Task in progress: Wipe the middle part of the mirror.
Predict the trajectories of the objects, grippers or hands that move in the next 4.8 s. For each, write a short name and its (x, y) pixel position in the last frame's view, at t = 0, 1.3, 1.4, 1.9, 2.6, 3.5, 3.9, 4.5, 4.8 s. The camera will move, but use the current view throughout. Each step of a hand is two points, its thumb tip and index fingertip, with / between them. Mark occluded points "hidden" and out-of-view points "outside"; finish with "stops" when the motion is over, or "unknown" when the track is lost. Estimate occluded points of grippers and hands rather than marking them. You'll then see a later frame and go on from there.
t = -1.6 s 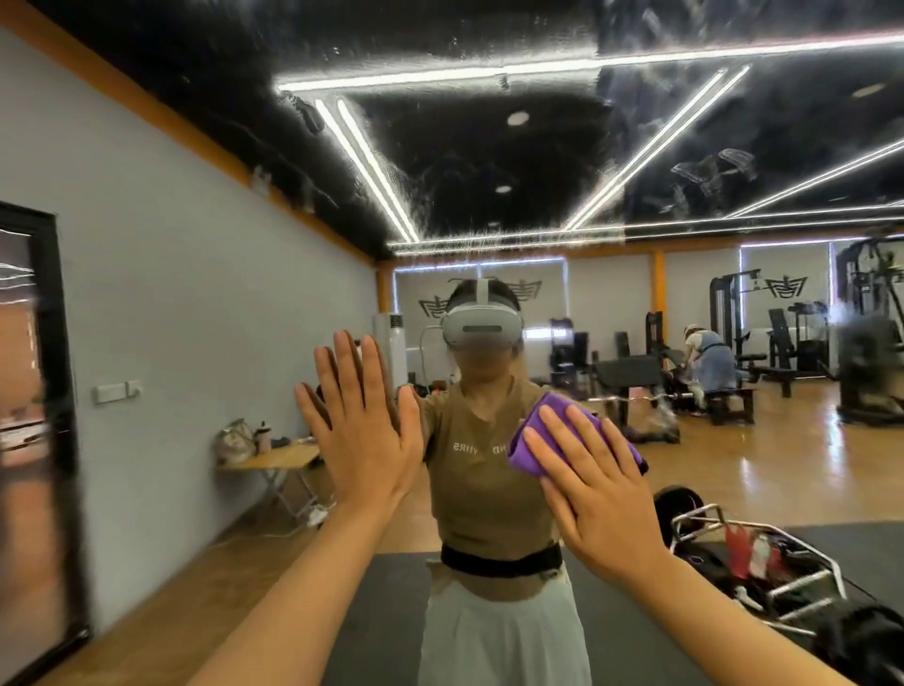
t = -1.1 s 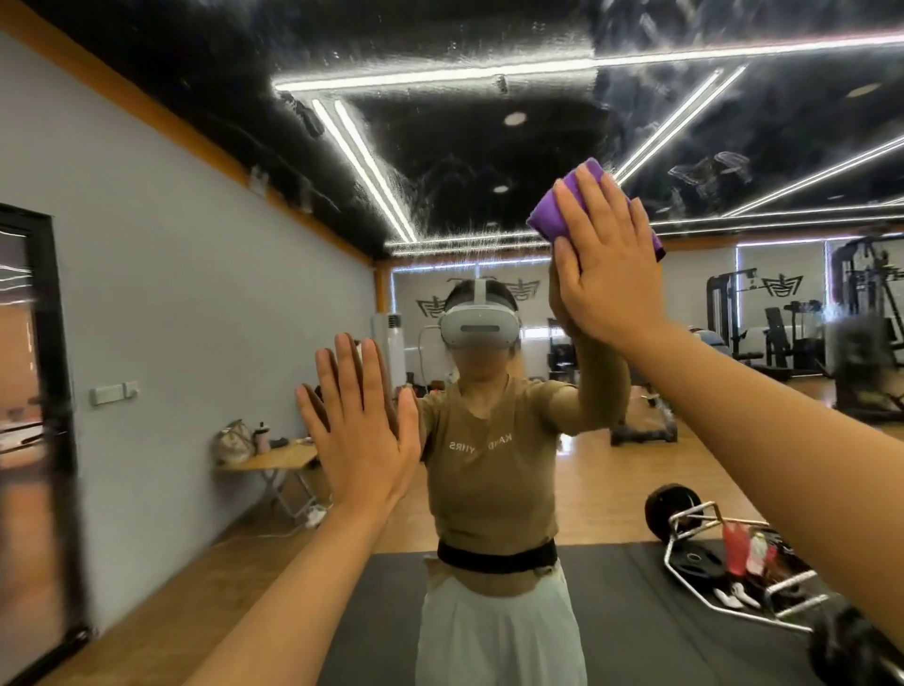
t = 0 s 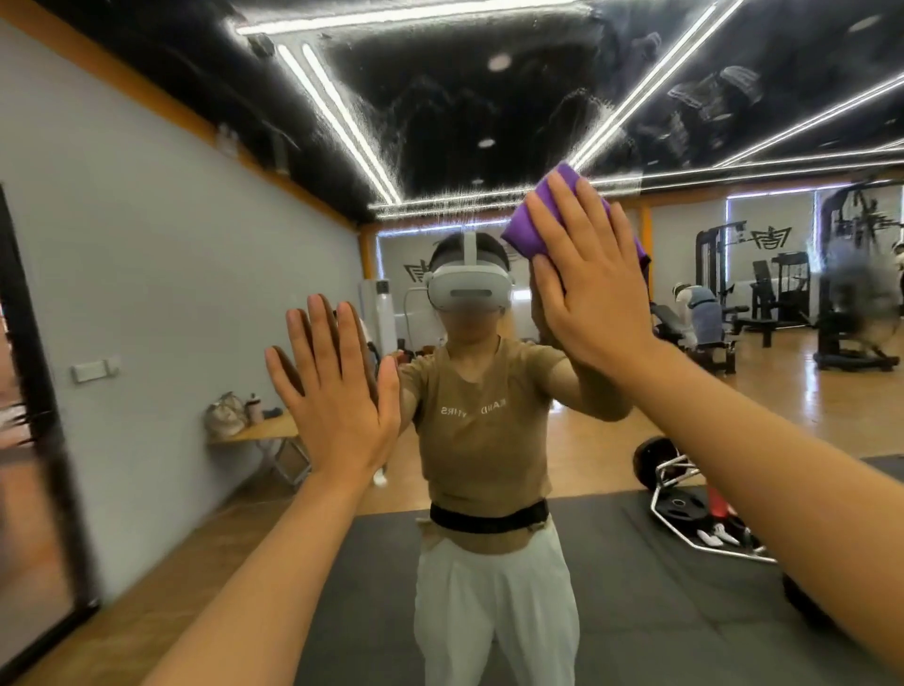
purple cleaning cloth: (568, 223) (553, 422) (557, 517) (562, 368) (532, 572) (456, 513) (449, 384) (446, 503) (447, 516)
left hand: (383, 352)/(334, 301) (378, 357)/(334, 303) (379, 357)/(332, 304) (379, 355)/(333, 303) (380, 359)/(337, 306) (351, 382)/(334, 320) (351, 384)/(335, 323) (346, 388)/(332, 325) (344, 393)/(331, 328)
right hand: (543, 253)/(544, 193) (526, 462)/(518, 404) (533, 557)/(512, 505) (539, 404)/(518, 350) (533, 613)/(484, 580) (453, 550)/(409, 512) (436, 418)/(406, 368) (437, 543)/(398, 502) (452, 545)/(399, 522)

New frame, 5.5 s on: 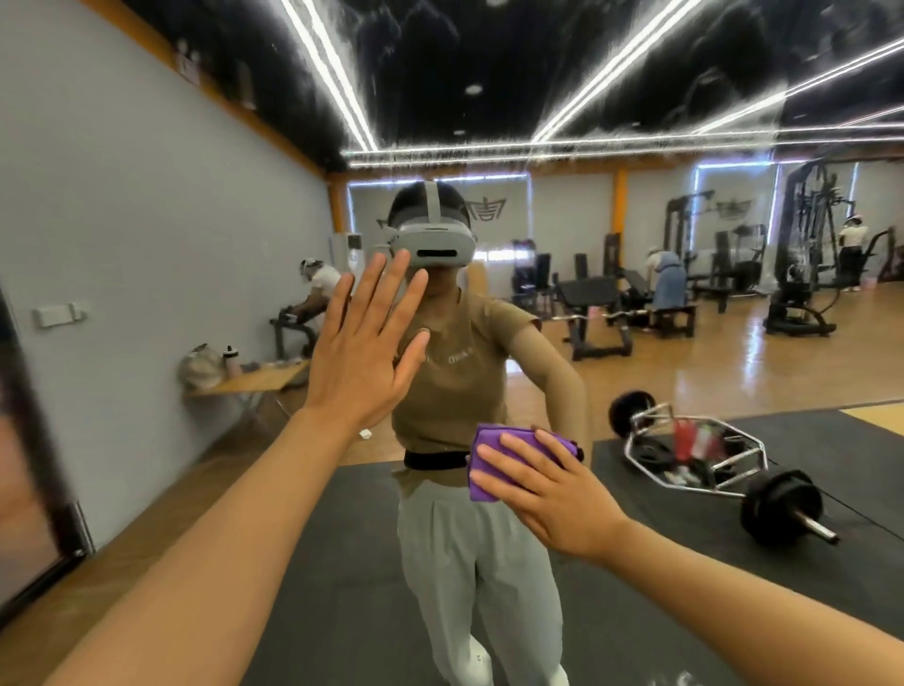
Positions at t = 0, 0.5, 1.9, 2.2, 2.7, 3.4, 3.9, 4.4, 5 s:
purple cleaning cloth: (518, 461) (508, 302) (398, 444) (387, 441) (344, 228) (304, 191) (313, 390) (310, 260) (355, 507)
left hand: (420, 326)/(414, 264) (421, 332)/(408, 262) (295, 344)/(284, 283) (289, 342)/(279, 282) (242, 343)/(222, 280) (221, 340)/(218, 284) (222, 345)/(216, 285) (230, 358)/(210, 294) (263, 462)/(239, 402)
right hand: (510, 497)/(476, 461) (494, 335)/(466, 289) (406, 479)/(349, 450) (404, 464)/(350, 455) (322, 266)/(298, 210) (281, 228)/(256, 177) (309, 424)/(260, 395) (291, 294)/(263, 247) (355, 542)/(305, 513)

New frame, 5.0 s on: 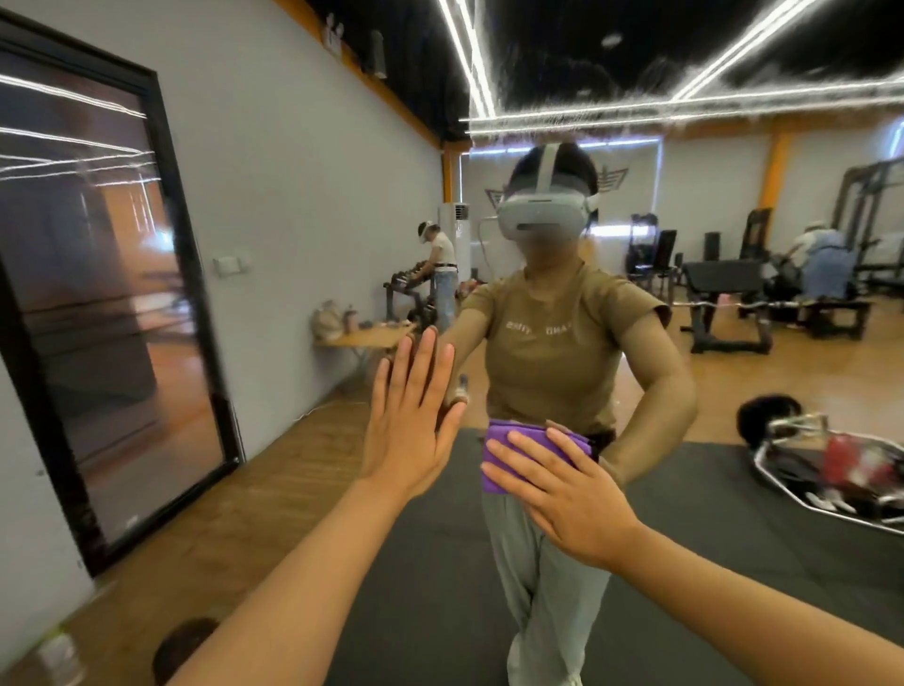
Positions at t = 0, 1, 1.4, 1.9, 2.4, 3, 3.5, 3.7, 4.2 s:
purple cleaning cloth: (533, 457) (556, 519) (618, 317) (597, 508) (656, 307) (656, 509) (730, 303) (707, 463) (773, 346)
left hand: (455, 399)/(439, 341) (470, 404)/(434, 354) (482, 403)/(434, 353) (525, 405)/(436, 357) (521, 403)/(465, 361) (563, 418)/(509, 362) (565, 420)/(510, 365) (574, 419)/(509, 365) (606, 423)/(513, 363)
right hand: (528, 491)/(487, 453) (560, 545)/(515, 513) (597, 344)/(614, 285) (572, 537)/(569, 488) (629, 335)/(653, 281) (628, 533)/(626, 481) (694, 330)/(728, 272) (667, 487)/(683, 435) (738, 370)/(764, 312)

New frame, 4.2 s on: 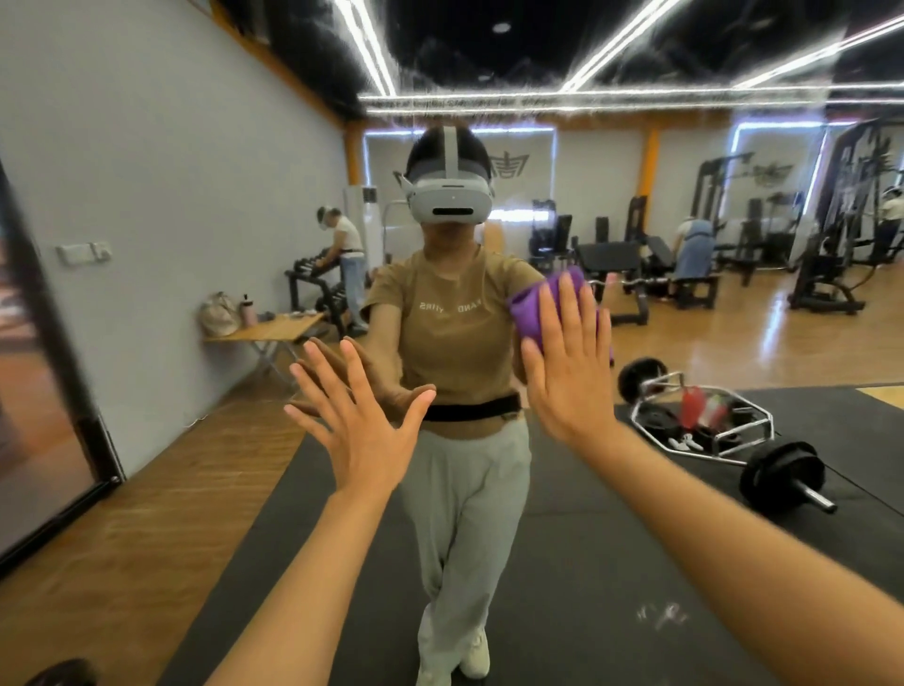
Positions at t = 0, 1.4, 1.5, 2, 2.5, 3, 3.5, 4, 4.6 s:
purple cleaning cloth: (557, 311) (623, 402) (630, 442) (689, 207) (681, 437) (769, 179) (711, 401) (761, 220) (691, 456)
left hand: (431, 392)/(339, 341) (484, 390)/(426, 333) (494, 393)/(433, 334) (550, 388)/(480, 329) (561, 390)/(487, 332) (562, 390)/(486, 333) (556, 394)/(491, 330) (562, 390)/(489, 330) (550, 398)/(488, 337)
right hand: (531, 334)/(550, 282) (598, 429)/(600, 384) (606, 467)/(604, 422) (659, 234)/(681, 176) (653, 460)/(662, 415) (745, 192)/(782, 142) (678, 421)/(710, 372) (734, 239)/(769, 187) (672, 481)/(661, 439)

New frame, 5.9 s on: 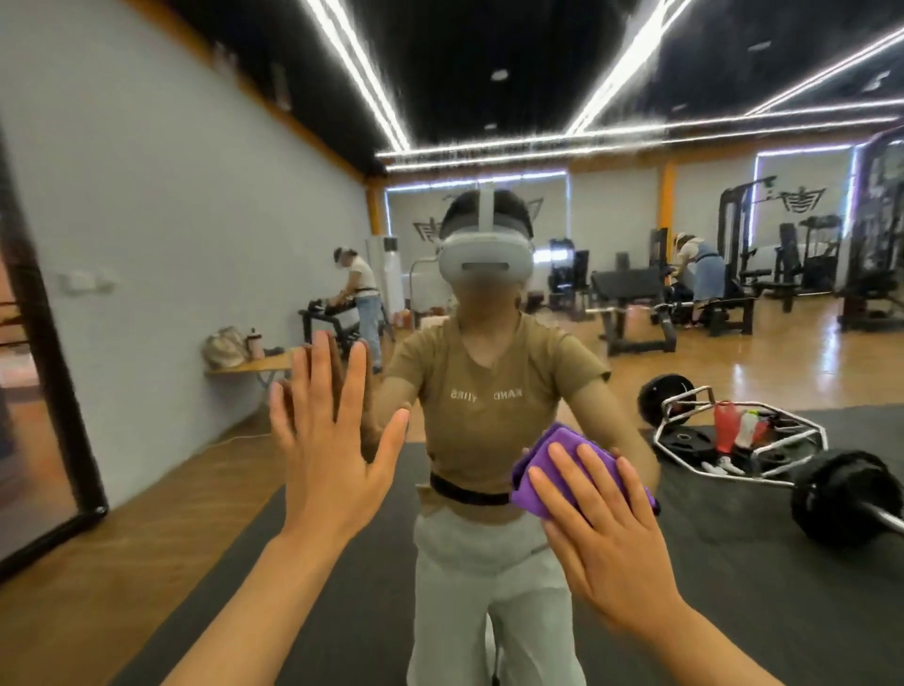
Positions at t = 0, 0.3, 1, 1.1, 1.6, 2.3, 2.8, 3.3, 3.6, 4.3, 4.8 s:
purple cleaning cloth: (576, 477) (575, 481) (563, 183) (565, 170) (535, 541) (484, 357) (462, 469) (415, 298) (445, 567) (419, 225) (421, 574)
left hand: (399, 406)/(354, 338) (397, 406)/(350, 341) (400, 414)/(352, 344) (399, 412)/(352, 343) (399, 413)/(352, 345) (385, 414)/(352, 348) (334, 436)/(305, 369) (328, 437)/(300, 376) (316, 450)/(291, 385) (303, 463)/(276, 404) (297, 469)/(272, 409)
right hand: (548, 511)/(537, 454) (550, 508)/(539, 453) (551, 215)/(546, 140) (550, 200)/(548, 121) (532, 568)/(487, 538) (472, 391)/(437, 336) (458, 491)/(406, 466) (405, 333)/(379, 271) (457, 590)/(398, 574) (399, 258)/(382, 185) (417, 606)/(370, 583)

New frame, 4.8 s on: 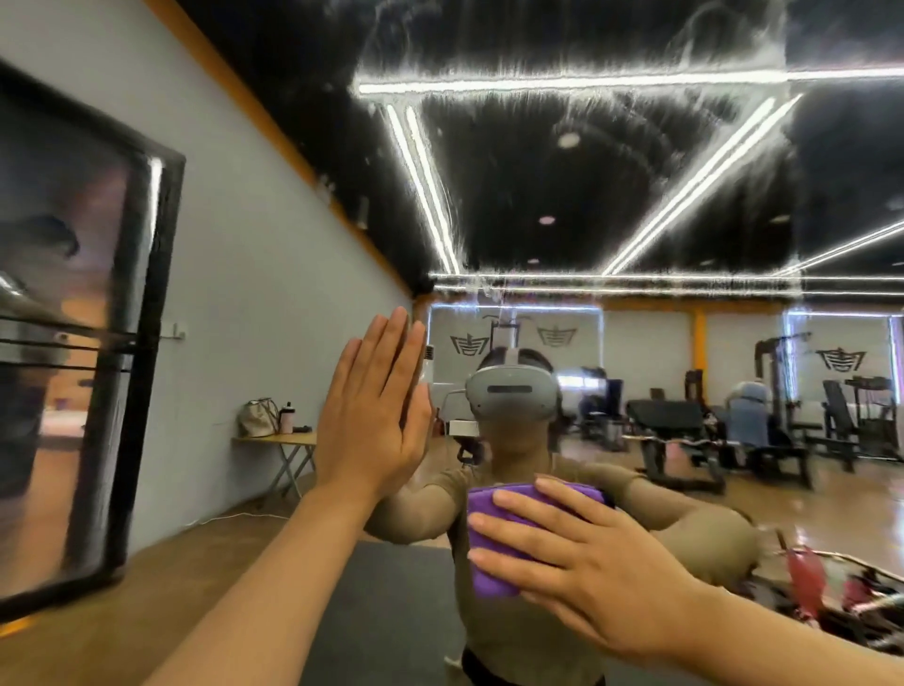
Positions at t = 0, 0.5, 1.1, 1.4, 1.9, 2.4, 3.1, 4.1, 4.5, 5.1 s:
purple cleaning cloth: (531, 535) (499, 250) (450, 366) (442, 499) (461, 194) (419, 494) (418, 258) (343, 182) (325, 489) (293, 226)
left hand: (423, 379)/(412, 316) (396, 382)/(383, 320) (366, 392)/(363, 330) (364, 397)/(361, 332) (352, 400)/(355, 341) (318, 398)/(306, 335) (305, 405)/(300, 345) (236, 403)/(239, 345) (218, 400)/(213, 340) (201, 401)/(209, 345)
right hand: (523, 577)/(472, 535) (485, 277)/(465, 230) (423, 400)/(405, 346) (436, 542)/(385, 494) (443, 220)/(434, 176) (409, 540)/(363, 490) (400, 291)/(389, 240) (321, 212)/(310, 162) (327, 530)/(271, 492) (276, 254)/(259, 210)

